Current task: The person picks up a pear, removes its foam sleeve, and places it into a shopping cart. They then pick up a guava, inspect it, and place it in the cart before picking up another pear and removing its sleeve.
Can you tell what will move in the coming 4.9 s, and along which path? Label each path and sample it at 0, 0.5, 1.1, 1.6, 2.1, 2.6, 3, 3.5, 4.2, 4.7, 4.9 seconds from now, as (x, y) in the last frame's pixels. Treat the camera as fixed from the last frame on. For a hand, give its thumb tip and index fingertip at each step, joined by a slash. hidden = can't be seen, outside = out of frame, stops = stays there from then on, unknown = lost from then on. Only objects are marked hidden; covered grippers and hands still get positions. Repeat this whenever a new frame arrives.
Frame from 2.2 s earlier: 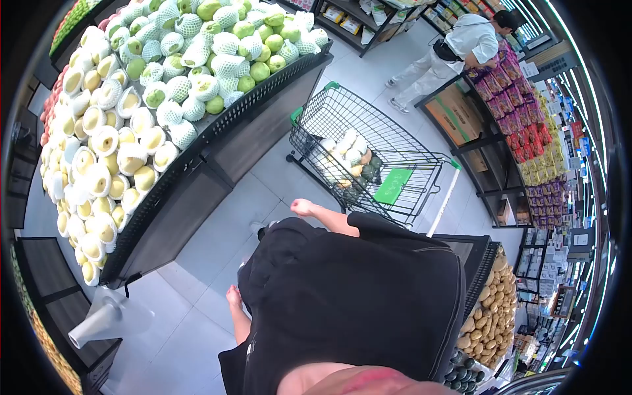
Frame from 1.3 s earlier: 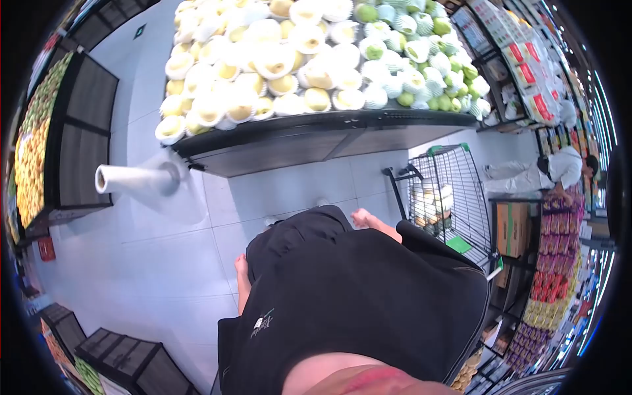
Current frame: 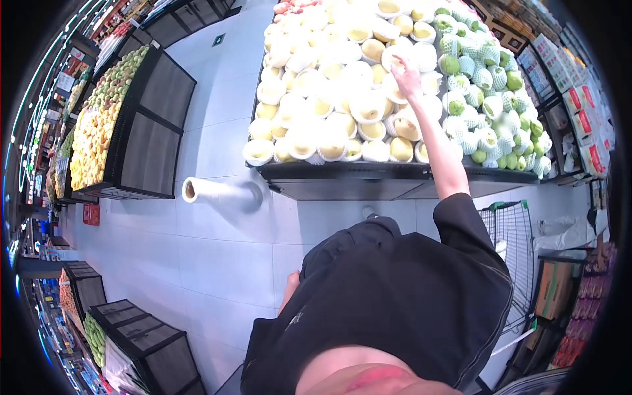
left hand: (302, 270)/(302, 272) (316, 245)/(317, 247) (334, 224)/(331, 225) (345, 237)/(344, 242) (392, 210)/(389, 213) (402, 227)/(398, 230) (414, 201)/(411, 204) (397, 235)/(394, 240) (410, 212)/(407, 216) (412, 228)/(411, 232) (413, 232)/(412, 236)
right hand: (391, 67)/(394, 55) (388, 54)/(392, 44) (400, 60)/(402, 46) (500, 89)/(506, 78) (535, 126)/(540, 118) (536, 147)/(540, 139) (538, 147)/(542, 143) (551, 162)/(554, 161) (541, 133)/(539, 125) stops

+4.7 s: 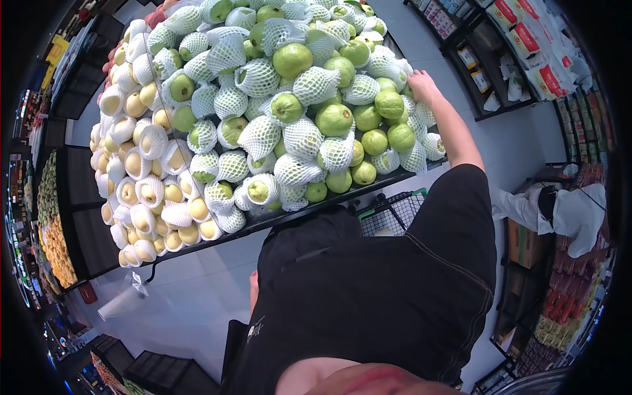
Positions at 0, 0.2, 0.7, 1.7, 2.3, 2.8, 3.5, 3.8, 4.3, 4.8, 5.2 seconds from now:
large round green guava: (408, 91) (409, 90) (409, 89) (370, 59) (153, 181) (145, 219) (192, 177) (215, 193) (277, 181) (280, 178) (227, 181)
left hand: (258, 271)/(262, 272) (261, 274)/(265, 275) (254, 262)/(258, 263) (253, 257)/(256, 258) (217, 261)/(219, 256) (132, 232)/(156, 188) (172, 179)/(200, 159) (241, 200)/(192, 169) (291, 206)/(245, 158) (296, 196)/(273, 163) (221, 196)/(229, 165)
right hand: (417, 100)/(410, 84) (417, 100)/(411, 84) (418, 100)/(410, 81) (402, 60)/(354, 50) (165, 193)/(157, 151) (176, 217)/(139, 215) (257, 198)/(250, 187) (256, 184)/(242, 175) (313, 154)/(261, 173) (304, 161)/(293, 168) (383, 119)/(376, 116)

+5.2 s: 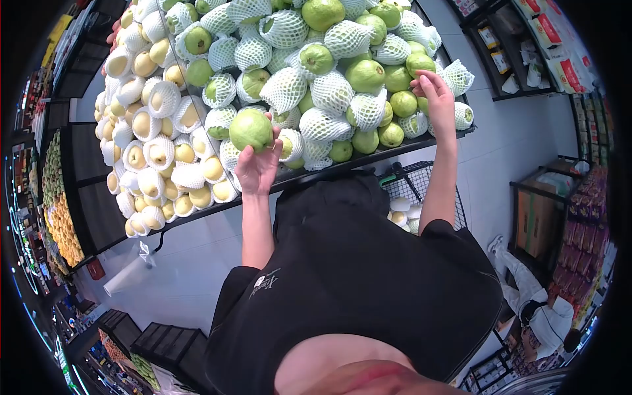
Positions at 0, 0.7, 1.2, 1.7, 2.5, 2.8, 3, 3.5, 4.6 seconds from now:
large round green guava: (251, 131) (239, 145) (231, 163) (237, 161) (248, 187) (247, 187) (246, 187) (244, 183) (248, 175)
left hand: (245, 147)/(253, 115) (215, 158)/(245, 129) (210, 175)/(238, 147) (216, 171)/(245, 144) (232, 197)/(254, 170) (229, 199)/(252, 169) (229, 198)/(250, 169) (227, 195)/(249, 167) (230, 185)/(254, 158)
right hand: (421, 78)/(413, 74) (384, 57)/(404, 33) (320, 74)/(329, 50) (323, 75)/(330, 54) (332, 63)/(330, 45) (329, 74)/(310, 49) (327, 74)/(309, 49) (335, 55)/(342, 29) (333, 58)/(361, 33)

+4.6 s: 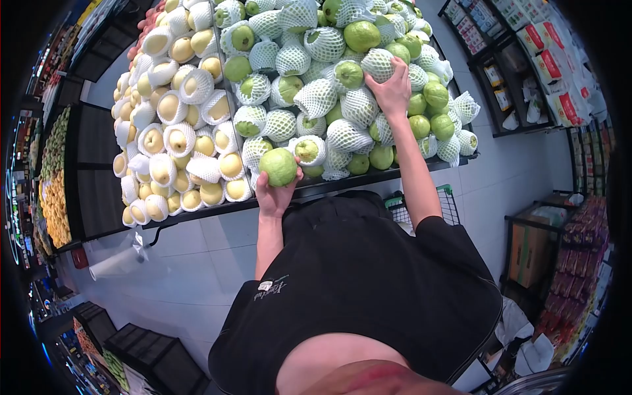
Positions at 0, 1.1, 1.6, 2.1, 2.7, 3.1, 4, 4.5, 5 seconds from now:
large round green guava: (278, 167) (283, 149) (280, 156) (282, 160) (277, 159) (276, 159) (280, 154) (277, 160) (281, 168)
guava in white foam net: (379, 65) (379, 66) (410, 80) (366, 115) (357, 103) (398, 62) (385, 64) (377, 65) (382, 68)
left hand: (260, 173)/(285, 153) (258, 153)/(295, 138) (258, 158)/(290, 144) (258, 166)/(292, 147) (253, 167)/(287, 144) (251, 166)/(285, 146) (256, 157)/(291, 141) (255, 160)/(292, 148) (259, 165)/(302, 158)
right hand: (366, 76)/(393, 57) (365, 78)/(394, 58) (421, 76)/(389, 64) (392, 130)/(358, 90) (356, 131)/(374, 71) (388, 62)/(407, 50) unknown

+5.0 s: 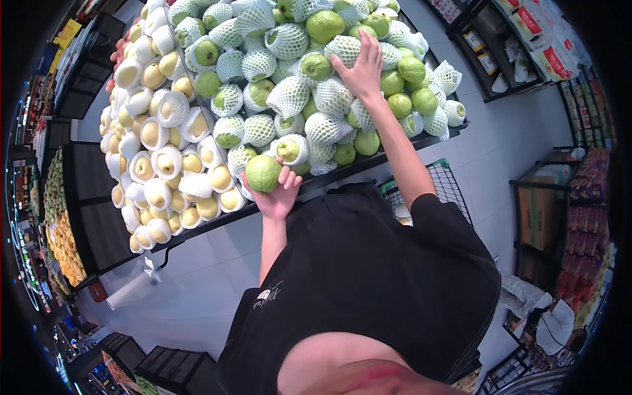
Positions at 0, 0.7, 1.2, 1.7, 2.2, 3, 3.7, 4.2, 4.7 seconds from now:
large round green guava: (263, 174) (342, 151) (337, 200) (413, 246) (437, 229) (419, 202) stops
left hand: (240, 175)/(280, 161) (308, 195)/(287, 145) (284, 227)/(287, 217) (289, 229)/(289, 226) (302, 269)/(302, 269) (280, 330)/(282, 331) (269, 317)/(271, 317) (247, 298)/(250, 297) (255, 310)/(258, 309)
right hand: (336, 55)/(363, 31) (370, 128)/(329, 130) (363, 191)/(332, 182) (425, 246)/(415, 232) (447, 225)/(437, 223) (415, 206)/(425, 197) (422, 213)/(424, 209) (343, 259)/(347, 253) (341, 275)/(343, 274)

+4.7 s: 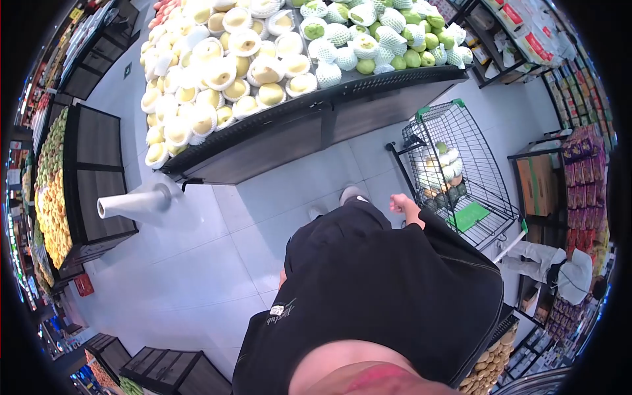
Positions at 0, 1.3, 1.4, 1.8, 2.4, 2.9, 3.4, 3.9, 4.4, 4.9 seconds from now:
small yellow-green guava: (427, 59) (426, 58) (426, 58) (427, 58) (427, 59) (430, 59) (450, 52) (449, 44) (452, 38) (448, 35)
left hand: (284, 261)/(287, 261) (315, 197)/(317, 200) (314, 190)/(316, 193) (316, 167)/(317, 170) (309, 156)/(310, 161) (301, 151)/(302, 157) (309, 149)/(308, 154) (324, 165)/(324, 169) (325, 182)/(327, 185) (324, 169)/(324, 172)
right hand: (390, 197)/(389, 199) (422, 59)/(433, 54) (423, 59)/(434, 54) (424, 57)/(433, 54) (425, 60)/(434, 55) (429, 61)/(439, 56) (463, 54)/(448, 47) (460, 49)/(441, 36) (452, 50)/(468, 31) (452, 47)/(454, 34)

